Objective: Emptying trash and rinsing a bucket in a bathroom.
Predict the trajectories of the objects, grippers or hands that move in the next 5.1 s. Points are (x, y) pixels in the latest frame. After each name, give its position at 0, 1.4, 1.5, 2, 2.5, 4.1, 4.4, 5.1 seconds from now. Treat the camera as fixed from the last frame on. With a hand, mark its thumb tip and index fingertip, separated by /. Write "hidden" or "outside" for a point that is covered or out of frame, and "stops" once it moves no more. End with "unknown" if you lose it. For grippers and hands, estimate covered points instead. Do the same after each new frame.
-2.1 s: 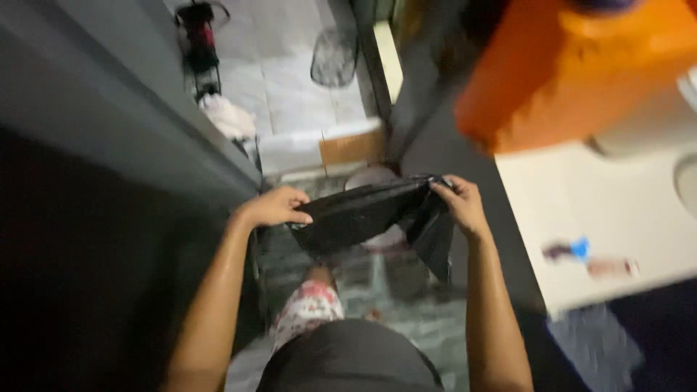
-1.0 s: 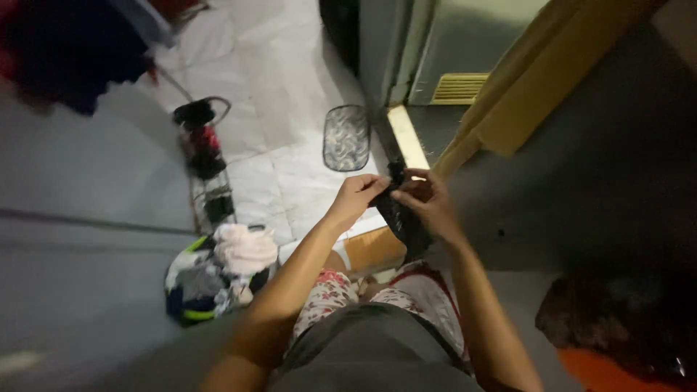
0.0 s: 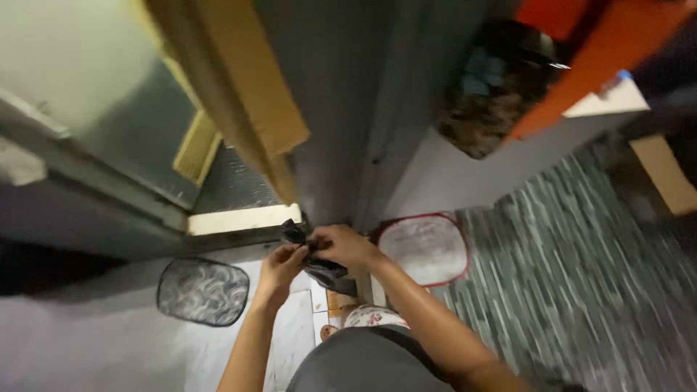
black plastic trash bag: (321, 265) (180, 167) (169, 147) (167, 51) outside outside (188, 55) (160, 5)
left hand: (302, 253)/(304, 251) (146, 155)/(133, 151) (149, 131)/(136, 126) (159, 26)/(160, 21) outside outside (178, 56)/(170, 63) (144, 9)/(141, 15)
right hand: (313, 258)/(312, 243) (189, 135)/(179, 127) (165, 130)/(158, 104) (197, 39)/(193, 28) outside outside (215, 8)/(211, 6) outside

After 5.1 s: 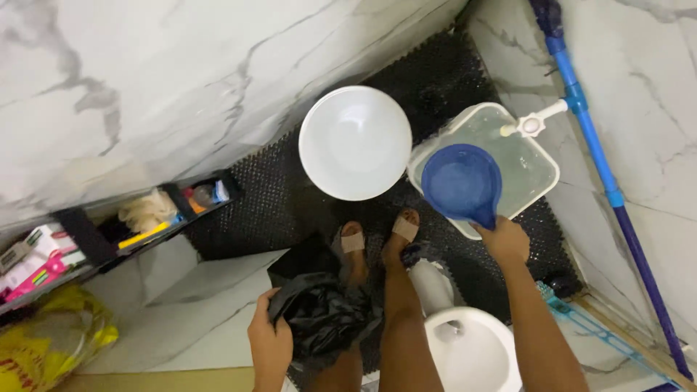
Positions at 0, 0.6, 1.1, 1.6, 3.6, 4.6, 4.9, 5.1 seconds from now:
black plastic trash bag: (321, 310) (302, 311) (311, 312) (314, 310) (249, 301) (325, 302) (328, 320) (340, 318)
blue plastic water dipper: (462, 183) (428, 168) (392, 151) (441, 174) (361, 147) stops
square white bucket: (495, 169) (495, 169) (495, 169) (495, 169) (456, 171) (498, 247) (529, 255) (528, 254)
left hand: (275, 319)/(277, 293) (259, 315)/(261, 292) (263, 325)/(262, 299) (267, 315)/(264, 295) (196, 300)/(198, 285) (290, 286)/(294, 261) (298, 297)/(301, 277) (300, 307)/(304, 284)
right hand: (469, 225)/(489, 225) (410, 167)/(413, 165) (371, 160)/(377, 127) (404, 185)/(402, 179) (491, 224)/(489, 215) (522, 304)/(520, 298) (537, 306)/(550, 306) (448, 230)/(460, 220)

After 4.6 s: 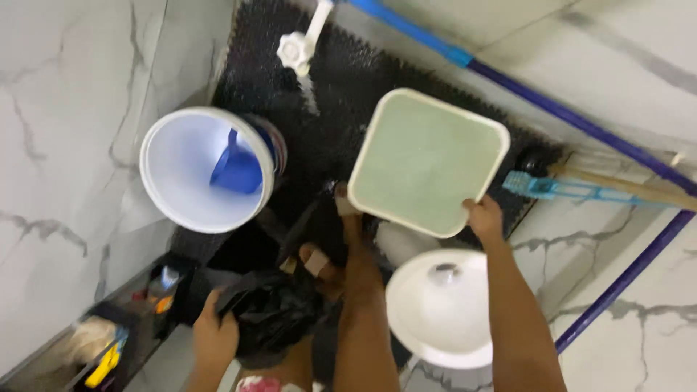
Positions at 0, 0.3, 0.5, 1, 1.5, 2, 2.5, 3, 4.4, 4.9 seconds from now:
black plastic trash bag: (272, 310) (280, 324) (286, 318) (284, 295) (283, 302) (255, 289) (81, 353) outside outside outside
square white bucket: (428, 163) (448, 156) (440, 158) (440, 158) (440, 158) (440, 158) (440, 158) hidden hidden hidden
round white bucket: (208, 170) (208, 170) (208, 170) (253, 146) (334, 112) (318, 106) stops
left hand: (227, 316)/(223, 294) (239, 322)/(239, 302) (242, 329)/(241, 308) (232, 316)/(236, 306) (239, 317)/(241, 307) (208, 319)/(205, 301) outside/(67, 367) outside outside outside
right hand: (467, 204)/(469, 198) (470, 200)/(482, 193) (341, 186)/(351, 169) (307, 140)/(318, 151) (381, 92)/(393, 100) (282, 206)/(289, 193) (110, 348)/(87, 302) outside (33, 340)/(21, 339) (1, 341)/outside

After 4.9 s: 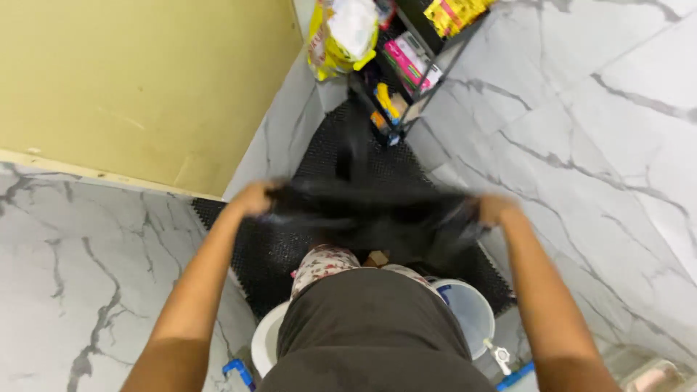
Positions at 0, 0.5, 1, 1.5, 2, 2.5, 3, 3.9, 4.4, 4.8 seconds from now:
black plastic trash bag: (376, 218) (382, 184) (359, 179) (344, 170) (350, 149) (360, 153) (337, 167) (339, 147) (311, 229) (302, 197)
yellow printed bag of trash: (343, 35) (343, 35) (343, 35) (343, 35) (357, 52) (355, 88) (398, 90) (364, 189) (353, 204) (361, 207)
left hand: (274, 188)/(278, 176) (284, 194)/(282, 163) (290, 160)/(268, 135) (298, 152)/(282, 129) (305, 144)/(289, 122) (317, 136)/(304, 118) (329, 142)/(312, 118) (316, 182)/(302, 143) (378, 158)/(358, 130) (373, 164)/(374, 169)
right hand: (492, 182)/(493, 171) (482, 185)/(470, 170) (371, 213)/(373, 213) outside outside (376, 17)/(373, 28) (433, 29)/(418, 16) (385, 178)/(380, 185) (357, 197)/(354, 208) (324, 206)/(326, 201)

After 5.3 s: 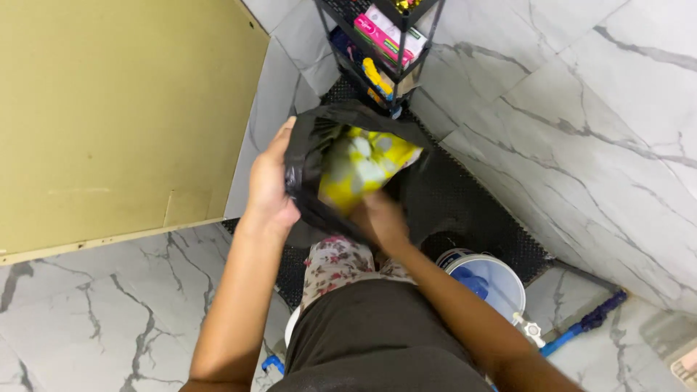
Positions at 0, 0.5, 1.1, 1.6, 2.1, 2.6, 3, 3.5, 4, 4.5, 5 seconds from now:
black plastic trash bag: (321, 163) (294, 199) (291, 173) (301, 122) (311, 125) (325, 134) (336, 137) (331, 158) (319, 136) (325, 132) (332, 131)
yellow printed bag of trash: (365, 166) (357, 180) (337, 154) (325, 137) stops
clear plastic bottle with red cap: hidden hidden hidden hidden (324, 56) (324, 56) (361, 53) (355, 126) (334, 127) (314, 141) (314, 141)
left hand: (290, 125)/(310, 117) (197, 194)/(220, 180) (233, 173)/(241, 180) (280, 175)/(280, 175) (301, 135)/(293, 139) (327, 152)/(320, 153) (325, 151)/(317, 147) (312, 135)/(312, 122) (305, 126)/(288, 98) (299, 131)/(293, 124) (301, 131)/(294, 114)
right hand: (365, 198)/(375, 201) (402, 163)/(406, 172) (331, 161)/(337, 169) (344, 92)/(353, 90) (340, 132)/(336, 124) (345, 98)/(348, 97) (374, 77)/(383, 65) (382, 136)/(390, 124) (344, 114)/(346, 120) (337, 140)/(336, 138) (361, 85)/(359, 82)

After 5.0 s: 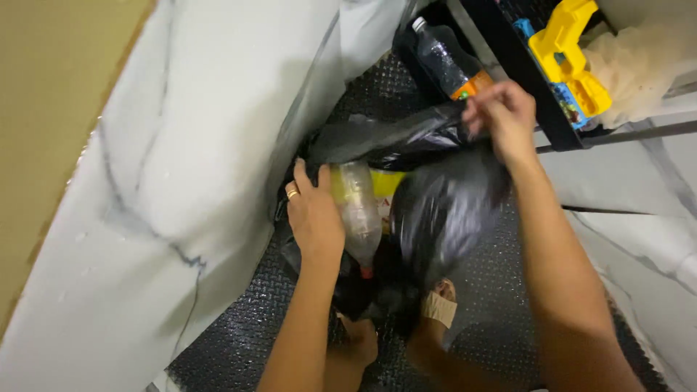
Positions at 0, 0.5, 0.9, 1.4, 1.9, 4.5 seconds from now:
black plastic trash bag: (397, 207) (377, 214) (385, 216) (386, 200) (367, 219) (408, 232)
clear soda bottle with orange label: (452, 65) (450, 86) (456, 83) (434, 278) (396, 180) (418, 232)
left hand: (332, 200)/(321, 161) (342, 215)/(329, 164) (336, 216)/(333, 162) (327, 196)/(321, 141) (306, 202)/(310, 152) (344, 196)/(324, 162)
right hand: (474, 116)/(471, 108) (454, 138)/(507, 101) (454, 137)/(489, 107) (510, 336)/(484, 305) (414, 214)/(406, 197) unknown

